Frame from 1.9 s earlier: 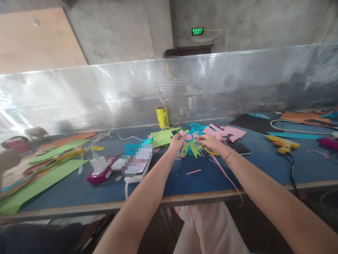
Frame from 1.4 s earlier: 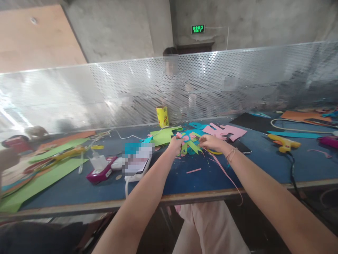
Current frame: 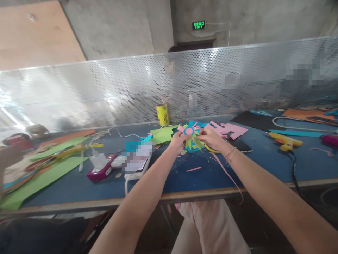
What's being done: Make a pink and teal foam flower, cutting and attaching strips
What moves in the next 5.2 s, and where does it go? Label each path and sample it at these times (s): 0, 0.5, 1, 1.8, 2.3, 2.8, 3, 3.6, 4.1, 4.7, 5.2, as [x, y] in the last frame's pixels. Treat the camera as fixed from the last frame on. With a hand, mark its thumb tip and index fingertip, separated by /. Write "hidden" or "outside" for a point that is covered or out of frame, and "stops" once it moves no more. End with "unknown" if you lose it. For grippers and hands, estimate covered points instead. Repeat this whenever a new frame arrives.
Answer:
pink and teal foam flower with green strip: [189, 131] [189, 130] [189, 131] [185, 128] [184, 128] [182, 128] [181, 128] [181, 127] [182, 126] [181, 126] [178, 126]
left hand: [193, 135]/[189, 132] [193, 136]/[188, 132] [194, 135]/[188, 131] [189, 133]/[184, 129] [187, 132]/[184, 129] [186, 131]/[182, 129] [185, 131]/[181, 128] [185, 130]/[182, 128] [186, 130]/[182, 128] [187, 130]/[181, 126] [183, 129]/[178, 125]
right hand: [196, 138]/[200, 135] [197, 138]/[200, 136] [197, 138]/[200, 136] [194, 134]/[195, 137] [190, 141]/[192, 140] [191, 139]/[190, 133] [190, 140]/[189, 129] [192, 132]/[191, 138] [192, 134]/[192, 138] stops

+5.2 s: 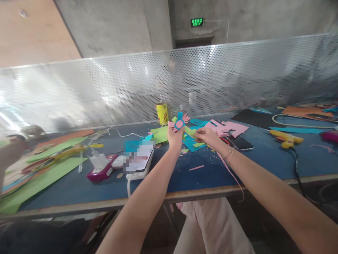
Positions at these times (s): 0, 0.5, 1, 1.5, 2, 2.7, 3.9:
pink and teal foam flower with green strip: [180, 124] [180, 124] [183, 123] [183, 120] [183, 119] [191, 122] [192, 123]
left hand: [185, 128]/[179, 124] [185, 127]/[179, 124] [183, 126]/[179, 125] [188, 125]/[186, 125] [187, 125]/[185, 126] [193, 129]/[188, 131] [196, 130]/[194, 130]
right hand: [193, 135]/[194, 135] [194, 135]/[195, 135] [195, 133]/[197, 133] [193, 134]/[195, 135] [192, 136]/[194, 136] [194, 131]/[196, 131] [195, 128]/[200, 134]

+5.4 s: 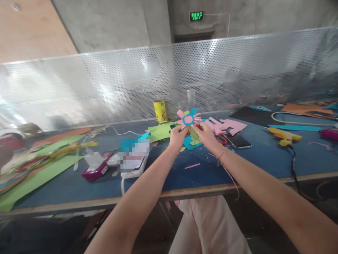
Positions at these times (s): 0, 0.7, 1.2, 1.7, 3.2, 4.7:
pink and teal foam flower with green strip: [188, 119] [181, 118] [179, 117] [179, 117] [184, 118] [188, 119]
left hand: [191, 127]/[189, 131] [183, 125]/[182, 130] [181, 125]/[181, 129] [181, 124]/[180, 129] [185, 125]/[183, 131] [188, 127]/[185, 132]
right hand: [192, 126]/[194, 128] [190, 133]/[189, 131] [189, 133]/[188, 131] [187, 134]/[188, 131] [186, 139]/[187, 135] [187, 135]/[189, 137]

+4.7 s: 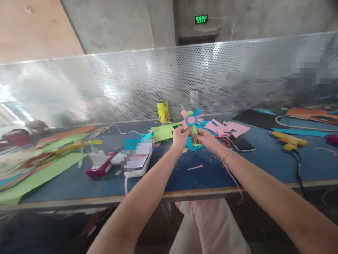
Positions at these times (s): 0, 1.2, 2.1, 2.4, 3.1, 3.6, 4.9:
pink and teal foam flower with green strip: [191, 120] [193, 122] [189, 126] [185, 124] [181, 122] [180, 122] [184, 122]
scissors with yellow and red handles: [220, 142] [220, 142] [220, 142] [220, 142] [220, 142] [213, 144] [203, 127]
left hand: [191, 128]/[188, 133] [194, 129]/[193, 132] [192, 131]/[188, 135] [188, 131]/[186, 135] [185, 129]/[184, 131] [184, 129]/[183, 130] [188, 128]/[187, 127]
right hand: [191, 136]/[192, 138] [196, 130]/[196, 131] [194, 135]/[196, 137] [198, 131]/[198, 133] [205, 143]/[207, 138] [210, 144]/[212, 139] [195, 136]/[200, 127]

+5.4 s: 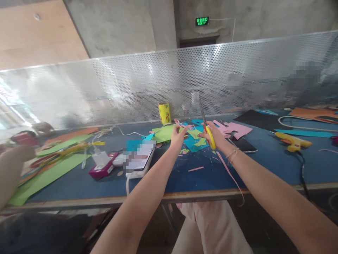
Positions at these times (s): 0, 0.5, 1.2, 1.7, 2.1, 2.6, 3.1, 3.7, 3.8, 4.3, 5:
scissors with yellow and red handles: [206, 126] [207, 125] [204, 128] [198, 133] [195, 136] [195, 135] [195, 136] [195, 136] [195, 136] [195, 136] [197, 137]
left hand: [188, 127]/[183, 127] [196, 130]/[195, 135] [196, 133]/[194, 135] [185, 128]/[183, 126] [183, 126]/[182, 124] [182, 124]/[181, 125] [185, 126]/[183, 126] [184, 128]/[183, 127] stops
right hand: [198, 134]/[201, 125] [197, 133]/[202, 125] [196, 136]/[199, 128] [195, 137]/[197, 138] [192, 141]/[194, 140] [192, 140]/[194, 139] [193, 142]/[196, 138] [193, 143]/[196, 138] [193, 143]/[196, 138] [193, 142]/[196, 137] [196, 142]/[199, 136]

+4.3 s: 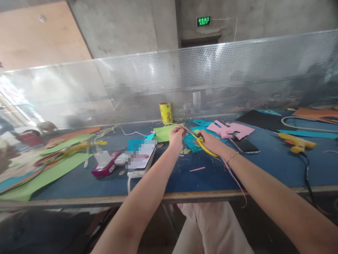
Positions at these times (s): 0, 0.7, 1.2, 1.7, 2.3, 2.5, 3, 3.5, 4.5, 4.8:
pink and teal foam flower with green strip: [181, 128] [181, 129] [181, 128] [181, 128] [180, 128] [180, 128] [181, 128] [181, 129] [187, 132] [187, 132]
left hand: [186, 128]/[184, 128] [186, 130]/[184, 129] [187, 130]/[184, 130] [187, 130]/[184, 131] [179, 124]/[182, 128] [177, 124]/[181, 127] [178, 125]/[181, 128] [180, 125]/[183, 128] [196, 128]/[196, 133] [199, 132]/[197, 132]
right hand: [195, 143]/[198, 137] [198, 142]/[200, 136] [198, 141]/[199, 137] [199, 142]/[200, 137] [198, 142]/[200, 137] [198, 141]/[199, 137] [198, 139]/[199, 137] [198, 137]/[201, 134] [199, 136]/[199, 131] [199, 136]/[200, 130]

